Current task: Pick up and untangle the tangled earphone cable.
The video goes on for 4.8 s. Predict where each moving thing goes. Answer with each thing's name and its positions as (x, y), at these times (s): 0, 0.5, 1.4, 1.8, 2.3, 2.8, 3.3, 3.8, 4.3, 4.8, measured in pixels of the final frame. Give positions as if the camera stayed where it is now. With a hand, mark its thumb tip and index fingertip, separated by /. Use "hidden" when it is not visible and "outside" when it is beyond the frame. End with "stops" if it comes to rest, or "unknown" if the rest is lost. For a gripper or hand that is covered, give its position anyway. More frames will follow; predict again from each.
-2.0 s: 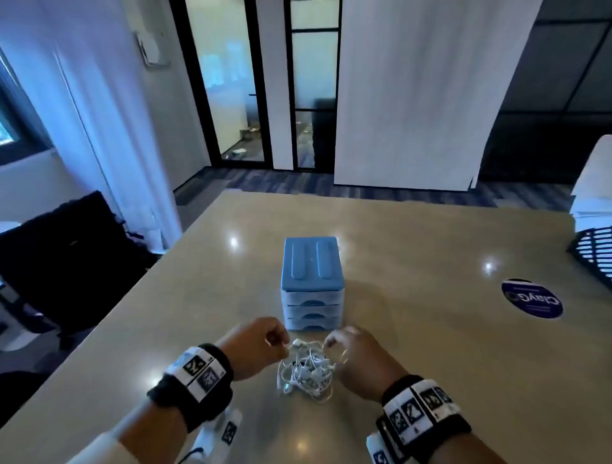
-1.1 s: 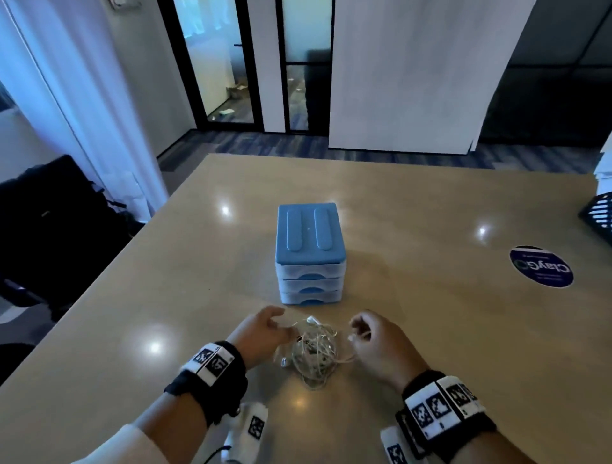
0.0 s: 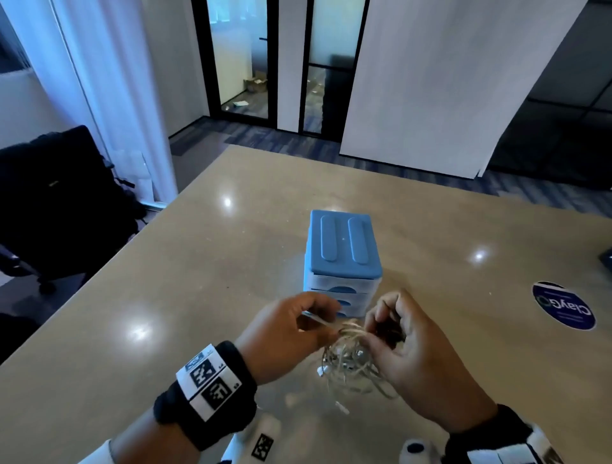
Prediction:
tangled white earphone bundle: (350, 360) (346, 334) (328, 339) (334, 355) (321, 341) (307, 344) (313, 343) (319, 321) (336, 319) (342, 325)
left hand: (341, 337)/(338, 314) (319, 301)/(323, 303) (323, 296)/(325, 281) (339, 328)/(341, 316) (318, 296)/(334, 306) (310, 291)/(325, 302) (309, 300)/(321, 309) (312, 276)/(333, 280) (320, 302)/(336, 305) (338, 314)/(357, 304)
right hand: (362, 337)/(379, 329) (374, 326)/(375, 321) (381, 304)/(379, 306) (394, 288)/(391, 282) (412, 294)/(418, 288) (388, 290)/(382, 303) (405, 279)/(408, 293) (343, 356)/(330, 301) (350, 342)/(343, 312) (345, 339)/(358, 293)

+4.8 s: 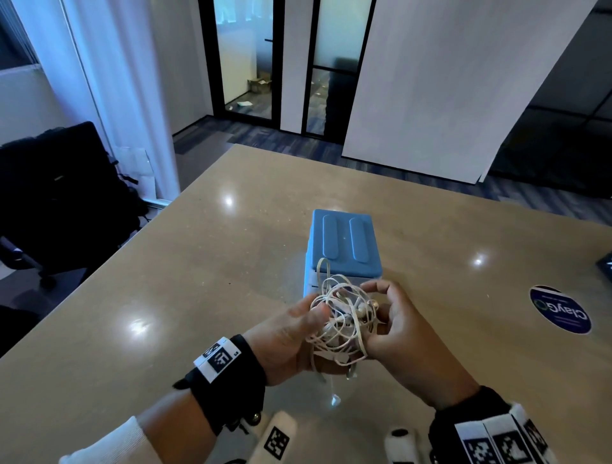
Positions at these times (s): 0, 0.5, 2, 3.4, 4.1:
tangled white earphone bundle: (342, 320) (326, 313) (300, 296) (294, 296) (294, 294)
left hand: (339, 308)/(357, 300) (329, 316)/(339, 294) (303, 283)/(315, 278) (295, 284)/(296, 287) (296, 280)/(294, 285)
right hand: (344, 334)/(358, 290) (360, 334)/(358, 284) (370, 293)/(349, 289) (375, 269)/(372, 277) (374, 279)/(391, 289)

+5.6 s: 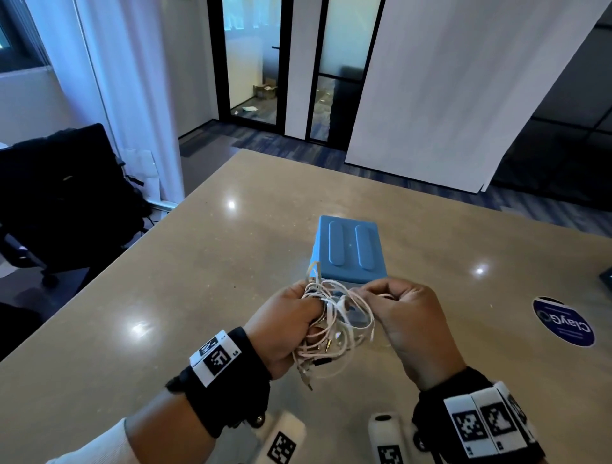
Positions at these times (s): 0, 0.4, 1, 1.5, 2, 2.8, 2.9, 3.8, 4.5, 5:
tangled white earphone bundle: (331, 323) (300, 306) (289, 284) (308, 282) (335, 289) (348, 296) (346, 298) (371, 318) (363, 322) (360, 323)
left hand: (327, 313)/(349, 299) (307, 286)/(307, 281) (304, 254)/(297, 269) (319, 263)/(315, 277) (333, 288)/(347, 281) (331, 271)/(358, 261) (336, 271)/(361, 260) (353, 315)/(355, 304) (363, 293)/(369, 273) (344, 281)/(357, 276)
right hand: (347, 290)/(354, 298) (397, 277)/(400, 287) (377, 314)/(371, 324) (367, 296)/(370, 290) (349, 301)/(361, 248) (399, 273)/(383, 257) (361, 293)/(351, 271) (369, 306)/(372, 296) (364, 309)/(376, 276) (365, 308)/(378, 284)

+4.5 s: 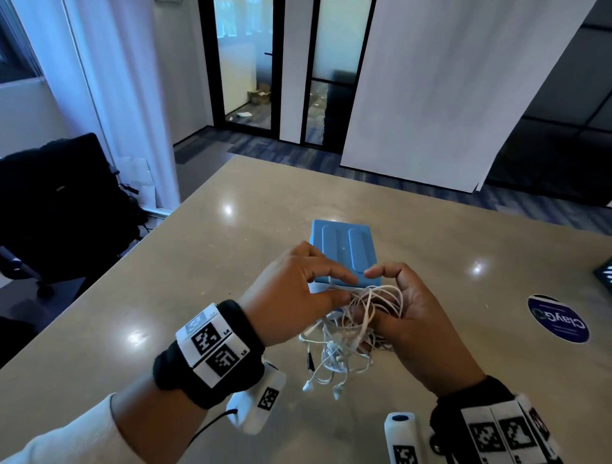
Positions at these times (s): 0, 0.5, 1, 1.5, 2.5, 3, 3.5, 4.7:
tangled white earphone bundle: (354, 325) (351, 326) (359, 325) (361, 329) (366, 336) (370, 335) (386, 324) (376, 320)
left hand: (353, 297)/(359, 276) (334, 285)/(347, 280) (347, 289)/(341, 287) (336, 290)/(335, 293) (354, 297)/(374, 272) (341, 295)/(344, 297) (282, 252)/(289, 248) (346, 273)/(361, 250)
right hand: (355, 312)/(366, 279) (355, 311)/(368, 287) (357, 313)/(373, 290) (363, 305)/(368, 286) (360, 308)/(366, 295) (365, 315)/(363, 298) (395, 301)/(405, 290) (384, 302)/(389, 288)

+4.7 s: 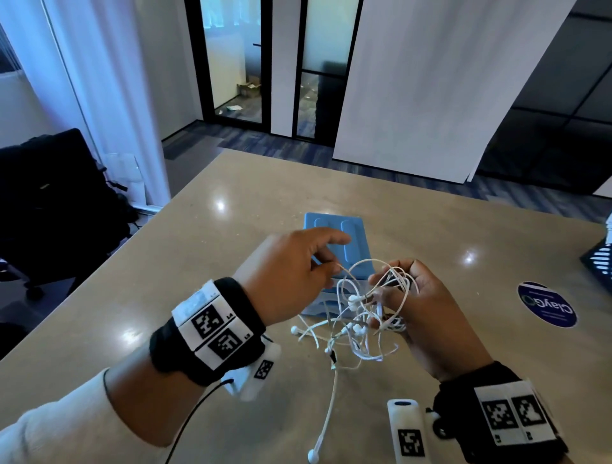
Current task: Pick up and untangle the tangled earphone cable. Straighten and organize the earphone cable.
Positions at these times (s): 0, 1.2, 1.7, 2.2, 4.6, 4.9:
tangled white earphone bundle: (368, 311) (363, 320) (372, 333) (367, 347) hidden (470, 270)
white earphones with black splitter: hidden hidden hidden hidden (209, 305) (220, 296)
left hand: (337, 265)/(352, 241) (306, 106)/(315, 107) unknown
right hand: (377, 293)/(381, 279) (367, 313)/(368, 304) (397, 342)/(394, 337) (399, 327)/(395, 320) unknown

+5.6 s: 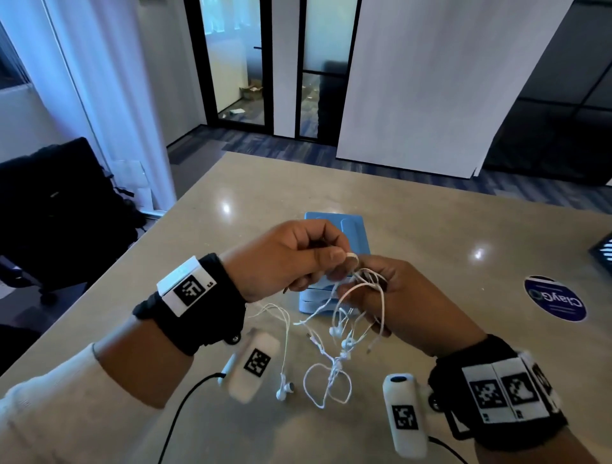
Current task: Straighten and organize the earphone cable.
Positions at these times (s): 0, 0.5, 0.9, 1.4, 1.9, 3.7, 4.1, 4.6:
tangled white earphone bundle: (354, 311) (388, 293) (417, 281) (462, 285) (458, 275) hidden (393, 266) (384, 281)
white earphones with black splitter: (279, 320) (284, 325) (262, 309) (231, 305) (222, 299) stops
left hand: (337, 255)/(341, 259) (262, 341)/(275, 288) (228, 318)/(228, 317) (205, 296)/(210, 283) (298, 373)/(298, 365) unknown
right hand: (340, 286)/(334, 279) (386, 258)/(382, 263) (432, 243)/(418, 244) (481, 220)/(469, 218) (488, 212)/(476, 210) unknown

